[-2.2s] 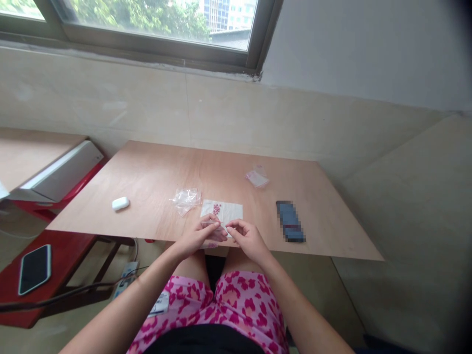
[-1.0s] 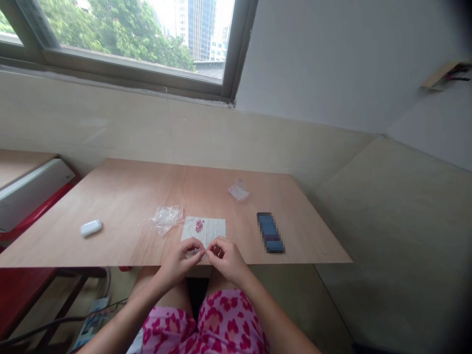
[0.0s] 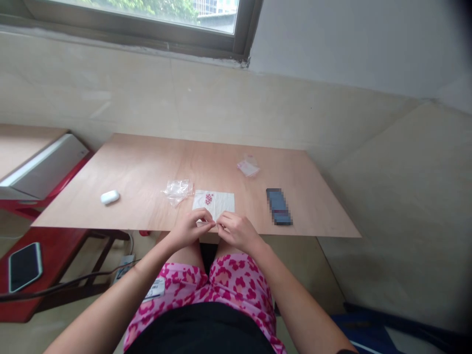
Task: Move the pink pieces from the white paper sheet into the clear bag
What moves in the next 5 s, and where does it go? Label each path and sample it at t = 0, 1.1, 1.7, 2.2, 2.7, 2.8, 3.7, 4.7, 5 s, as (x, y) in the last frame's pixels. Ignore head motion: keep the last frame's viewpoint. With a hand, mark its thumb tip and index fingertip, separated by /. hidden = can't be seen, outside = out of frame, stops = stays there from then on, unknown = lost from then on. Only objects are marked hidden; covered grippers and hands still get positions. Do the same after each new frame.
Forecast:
small clear zip bag: (212, 228) (208, 222) (208, 230) (207, 229) (240, 169) (248, 158) (246, 165) stops
small clear zip bag: hidden hidden hidden hidden hidden hidden (175, 188) (173, 198) (174, 201)
left hand: (214, 223)/(211, 227) (205, 214)/(201, 219) (207, 214)/(208, 217) (208, 215)/(209, 218) (196, 203)/(197, 198) (198, 205)/(199, 200) (182, 193)/(181, 183) (176, 206)/(179, 192) (179, 209)/(181, 195)
right hand: (218, 225)/(220, 230) (222, 222)/(223, 229) (213, 225)/(214, 227) (210, 224)/(215, 232) (245, 169)/(247, 168) (252, 156)/(254, 156) (233, 214)/(233, 215) (231, 217)/(229, 219) (229, 219)/(227, 220)

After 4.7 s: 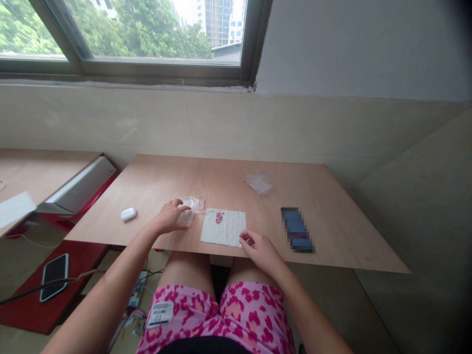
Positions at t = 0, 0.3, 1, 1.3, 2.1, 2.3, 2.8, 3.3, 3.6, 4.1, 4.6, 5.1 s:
small clear zip bag: (184, 216) (185, 220) (214, 239) (219, 252) (220, 256) (220, 257) (216, 252) (219, 240) (207, 231) (200, 224) (198, 224) (195, 220)
left hand: (187, 225)/(190, 210) (189, 228)/(192, 213) (215, 246)/(215, 230) (225, 261)/(227, 246) (224, 266)/(226, 254) (222, 266)/(224, 254) (223, 259)/(222, 243) (221, 248)/(219, 233) (214, 234)/(212, 221) (207, 228)/(205, 217) (207, 225)/(204, 214) (197, 220)/(201, 212)
right hand: (241, 240)/(239, 242) (240, 243)/(237, 243) (231, 245)/(226, 245) (216, 264)/(209, 258) (213, 277)/(203, 258) (213, 275)/(203, 265) (219, 254)/(218, 262) (228, 234)/(225, 237) (226, 215)/(222, 214) (224, 214)/(222, 216) (218, 211)/(218, 213) (222, 220)/(221, 222)

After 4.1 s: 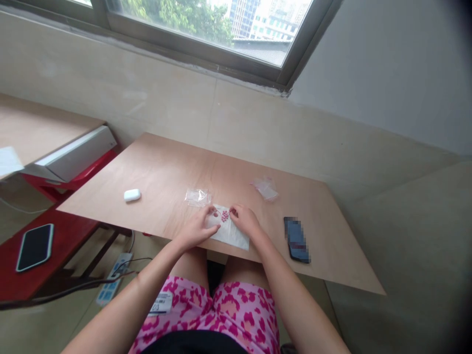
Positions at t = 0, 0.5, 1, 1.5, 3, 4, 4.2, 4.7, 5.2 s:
small clear zip bag: (212, 220) (210, 219) (206, 215) (208, 218) (205, 218) (206, 216) (208, 218) (205, 218) (203, 217)
left hand: (219, 225)/(218, 214) (219, 222)/(216, 211) (209, 216)/(213, 208) (212, 225)/(217, 214) (208, 223)/(215, 211) (208, 224)/(216, 214) (212, 225)/(219, 215) (207, 216)/(215, 207) (208, 217)/(213, 208)
right hand: (232, 213)/(230, 214) (231, 210)/(229, 211) (228, 219)/(227, 220) (224, 209)/(223, 211) (227, 215)/(224, 217) (225, 211)/(225, 214) (223, 207)/(220, 209) (227, 217)/(226, 218) (223, 215)/(222, 218)

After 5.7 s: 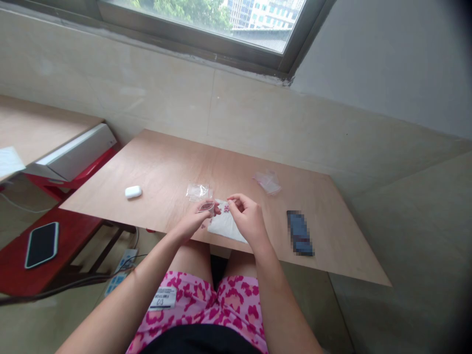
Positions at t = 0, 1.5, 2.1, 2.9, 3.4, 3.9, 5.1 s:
small clear zip bag: (207, 213) (217, 216) (211, 219) (209, 216) (208, 214) (203, 214) (204, 216)
small pink pieces: (226, 205) (226, 214) (215, 225) (208, 227) (206, 226) (202, 221) (206, 226)
left hand: (212, 217)/(219, 206) (214, 204)/(224, 201) (214, 205)/(220, 203) (210, 199)/(220, 201) (208, 198)/(217, 199) (211, 203)/(212, 205) (216, 211)/(213, 207)
right hand: (228, 203)/(224, 205) (226, 216)/(223, 217) (218, 224)/(216, 225) (213, 222)/(212, 226) (212, 224)/(208, 225) (231, 212)/(229, 212) (227, 209)/(225, 210)

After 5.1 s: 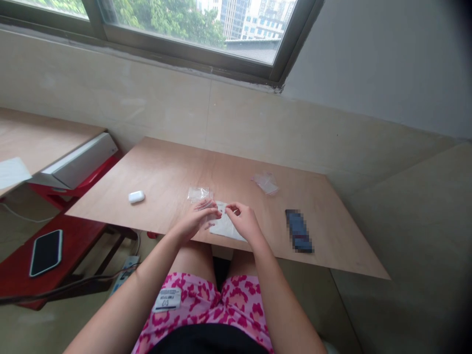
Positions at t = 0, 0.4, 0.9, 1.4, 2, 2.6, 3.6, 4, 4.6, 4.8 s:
small clear zip bag: (207, 216) (206, 216) (207, 216) (206, 216) (206, 216) (208, 213) (211, 218) (211, 220) (226, 233) (233, 248)
left hand: (218, 210)/(215, 208) (216, 208)/(213, 205) (216, 208)/(214, 205) (218, 209)/(215, 205) (217, 208)/(214, 205) (222, 214)/(219, 211) (216, 222)/(216, 221) (216, 222)/(216, 219) (228, 236)/(230, 238) (239, 252)/(242, 256)
right hand: (228, 209)/(226, 210) (233, 215)/(229, 211) (229, 216)/(226, 212) (228, 214)/(226, 212) (228, 214)/(226, 212) (227, 214)/(226, 212) (224, 218)/(225, 217) (225, 219)/(226, 222) (231, 235)/(224, 234) (241, 250)/(236, 252)

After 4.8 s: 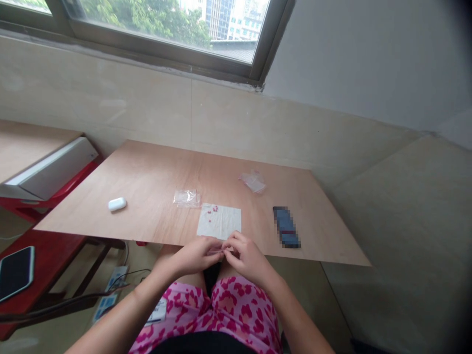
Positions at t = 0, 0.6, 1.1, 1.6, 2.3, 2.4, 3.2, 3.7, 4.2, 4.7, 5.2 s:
small clear zip bag: (219, 250) (224, 254) (223, 257) (224, 257) (223, 246) (224, 246) (252, 186) stops
small clear zip bag: hidden (191, 197) (191, 197) (191, 197) (191, 197) (191, 197) (195, 197) (193, 196) (217, 240) (222, 258) (201, 221)
left hand: (224, 254)/(228, 257) (231, 256)/(231, 259) (227, 256)/(228, 259) (228, 252)/(224, 257) (221, 236)/(218, 242) (221, 236)/(218, 241) (198, 202)/(200, 192) (197, 200)/(198, 188) (223, 247)/(227, 232) (226, 261)/(232, 251) (201, 221)/(205, 209)
right hand: (227, 251)/(221, 254) (236, 253)/(229, 255) (237, 257)/(233, 258) (239, 256)/(237, 257) (241, 249)/(244, 252) (241, 248)/(245, 251) (258, 179)/(259, 181) (260, 208)/(259, 207) (223, 245)/(219, 241) (216, 274)/(210, 269) (214, 224)/(211, 222)

